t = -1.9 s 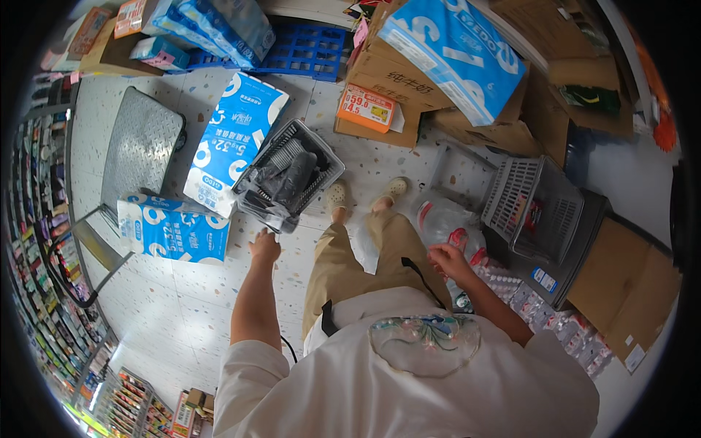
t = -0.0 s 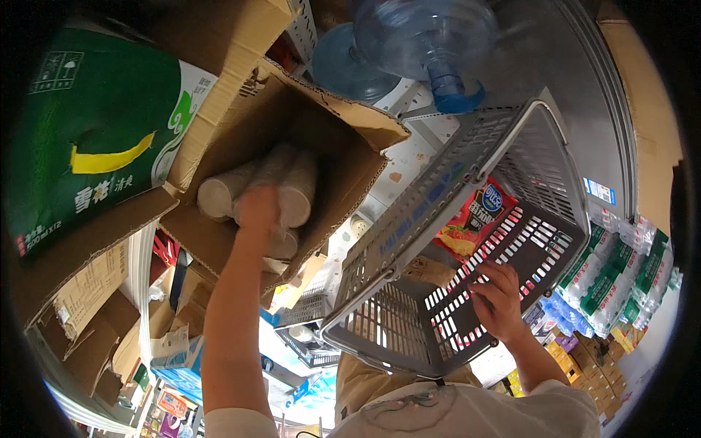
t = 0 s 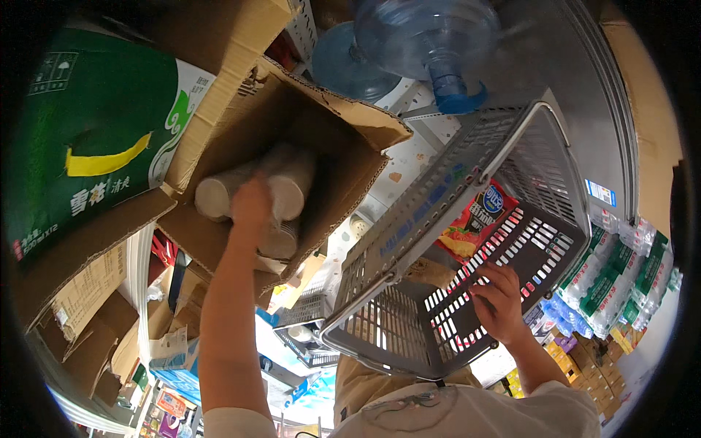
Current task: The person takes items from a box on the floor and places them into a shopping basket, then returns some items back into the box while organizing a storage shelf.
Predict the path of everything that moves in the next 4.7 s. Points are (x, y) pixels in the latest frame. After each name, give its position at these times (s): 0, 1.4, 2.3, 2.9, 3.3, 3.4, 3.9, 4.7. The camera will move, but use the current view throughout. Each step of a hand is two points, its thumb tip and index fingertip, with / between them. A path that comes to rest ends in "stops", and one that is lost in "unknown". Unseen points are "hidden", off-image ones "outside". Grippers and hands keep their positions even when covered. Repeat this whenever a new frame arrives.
wrapped sleeve of paper cups: (222, 193) (222, 193) (225, 150) (226, 184) stops
wrapped sleeve of paper cups: (278, 239) (304, 205) (318, 137) (311, 119) (314, 122) (316, 121) (313, 119) (327, 119)
wrapped sleeve of paper cups: (287, 188) (280, 95) stops
left hand: (258, 189)/(259, 179) (286, 228)/(315, 196) (253, 134)/(253, 135) (297, 250)/(301, 230) (306, 220)/(306, 209) (311, 220)/(310, 209) (293, 212)/(291, 209) (262, 169)/(271, 169)
right hand: (480, 297)/(477, 289) (467, 285)/(462, 281) (329, 186)/(311, 166) (295, 169)/(258, 156) (296, 162)/(252, 157) (298, 161)/(254, 156) (293, 157)/(253, 158) (329, 177)/(287, 147)

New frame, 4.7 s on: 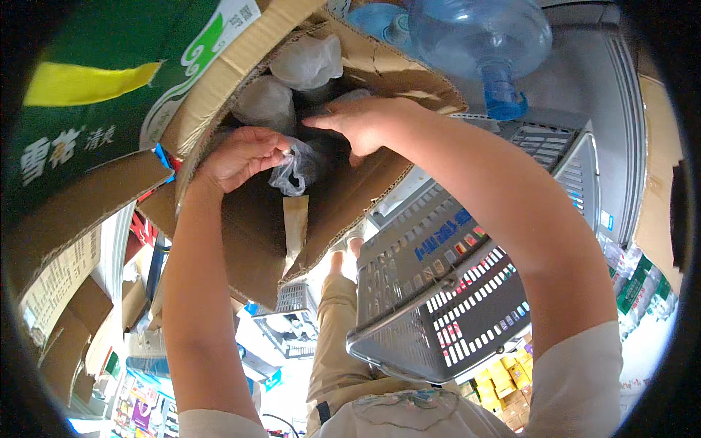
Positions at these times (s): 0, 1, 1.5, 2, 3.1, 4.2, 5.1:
open brown cardboard box: (301, 153) (309, 152) (325, 84) stops
long sleeve of black lids: (296, 168) (302, 153) (310, 161) (319, 170) (310, 246) outside hidden
left hand: (274, 145)/(282, 146) (337, 243)/(280, 193) (228, 229)/(240, 203) (206, 247)/(224, 199) (211, 307)/(208, 261) unknown
right hand: (349, 163)/(302, 123) (365, 25)/(359, 60) (468, 45)/(459, 56) (514, 80)/(499, 67) (582, 80)/(595, 128) (624, 385)/(611, 402) unknown

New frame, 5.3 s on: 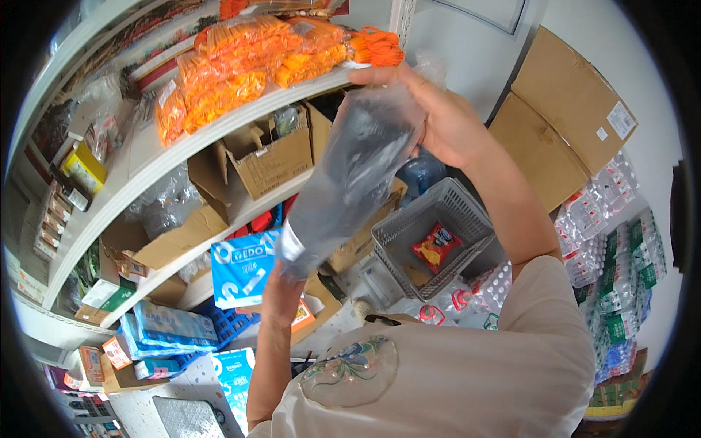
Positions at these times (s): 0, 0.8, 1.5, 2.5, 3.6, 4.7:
open brown cardboard box: (361, 235) (356, 226) (346, 209) (353, 213) hidden hidden
long sleeve of black lids: (345, 181) (369, 213) (386, 147) (342, 230) hidden hidden
labelled sleeve of black lids: hidden hidden hidden hidden (308, 383) (312, 364)
left hand: (274, 262)/(279, 258) (386, 243)/(337, 194) (343, 227)/(343, 223) (380, 248)/(366, 241) (333, 403)/(327, 406) (323, 407)/(318, 420)
right hand: (406, 71)/(357, 87) (369, 164)/(347, 176) (400, 108)/(396, 125) (340, 228)/(343, 232) (340, 354)/(339, 355) (332, 369)/(334, 368)

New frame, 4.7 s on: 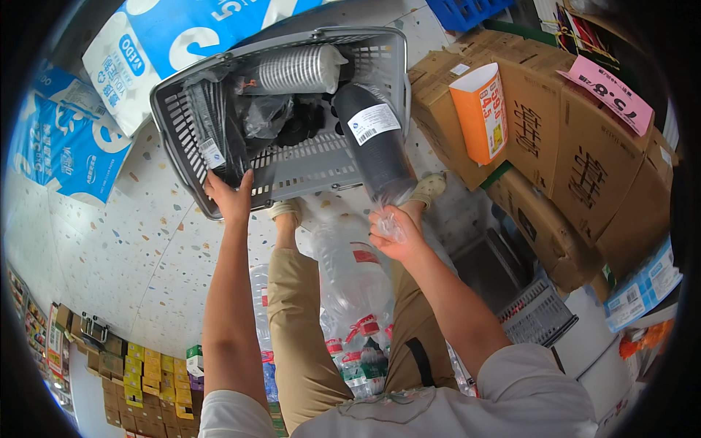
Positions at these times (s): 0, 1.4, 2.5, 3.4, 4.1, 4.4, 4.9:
open brown cardboard box: hidden (582, 265) (582, 265) (579, 259) (601, 276) stops
labelled sleeve of black lids: (375, 142) (540, 359) (553, 239) hidden hidden hidden hidden
wrapped sleeve of black lids: (219, 131) (459, 377) (548, 321) (606, 306) hidden hidden hidden
left hand: (250, 171)/(210, 169) outside/(407, 394) (556, 375)/(550, 331) (564, 285)/(563, 273) (552, 327)/(560, 317) (485, 325)/(489, 312) (354, 280)/(350, 266)
right hand: (384, 210)/(387, 216) (550, 382)/(546, 381) (556, 262)/(555, 254) (589, 315)/(600, 306) (568, 235)/(568, 225) (586, 300)/(585, 306) (354, 146)/(359, 114)

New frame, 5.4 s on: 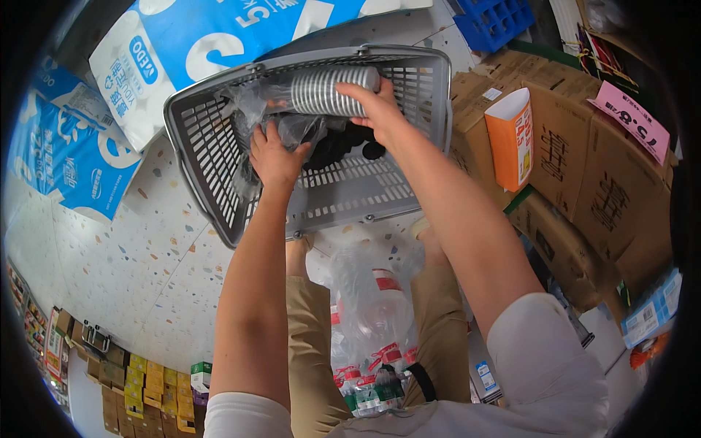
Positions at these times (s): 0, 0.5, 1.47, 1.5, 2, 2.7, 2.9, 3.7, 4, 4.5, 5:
bagged stack of white-rimmed cups: (329, 91) (442, 160) (582, 369) (587, 367) hidden hidden hidden hidden hidden hidden hidden
short bag of black lids: (294, 131) (298, 148) (337, 169) (345, 170) (382, 166) (465, 271) (414, 199) (381, 159) (381, 160) (525, 415) (587, 420)
left hand: (294, 142)/(267, 126) (249, 181)/(260, 171) (292, 177)/(288, 181) (298, 173)/(295, 179) (335, 170)/(328, 168) (441, 327)/(443, 316) (356, 240)/(346, 220) (308, 151)/(307, 124) (299, 153)/(300, 135) outside/(450, 419) outside/(530, 430)
right hand: (340, 88)/(368, 82) (471, 193)/(493, 173) (582, 388)/(581, 377) (584, 387)/(583, 378) (600, 308)/(601, 304) (420, 274)/(430, 239) (407, 229)/(408, 232) (349, 248)/(352, 239) (360, 251)/(357, 238) (458, 382)/(414, 328) (544, 403)/(529, 407)

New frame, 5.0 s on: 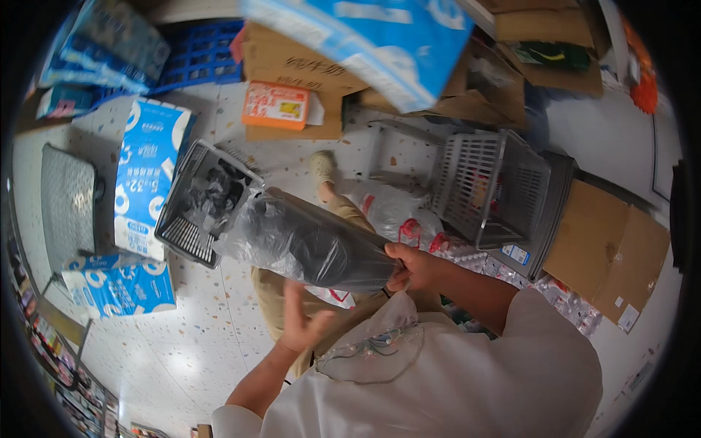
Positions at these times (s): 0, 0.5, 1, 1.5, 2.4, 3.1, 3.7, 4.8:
short bag of black lids: (312, 243) (435, 191) (470, 185) (533, 115) (451, 89) hidden hidden hidden
clear bag of black lids: (216, 197) (216, 197) (216, 197) (216, 197) (216, 197) (216, 197) (216, 197) (257, 212)
left hand: (331, 307)/(311, 275) (427, 235)/(409, 198) (515, 210)/(476, 130) (547, 139)/(568, 133) (415, 180)/(417, 166) (307, 338)/(301, 338) (219, 264)/(208, 254) (224, 228)/(224, 225)
right hand: (384, 249)/(375, 261) (479, 247)/(476, 186) (475, 232)/(472, 175) (537, 110)/(528, 88) (437, 90)/(438, 65) (479, 70)/(477, 64) (225, 227)/(228, 215) (269, 233)/(267, 233)

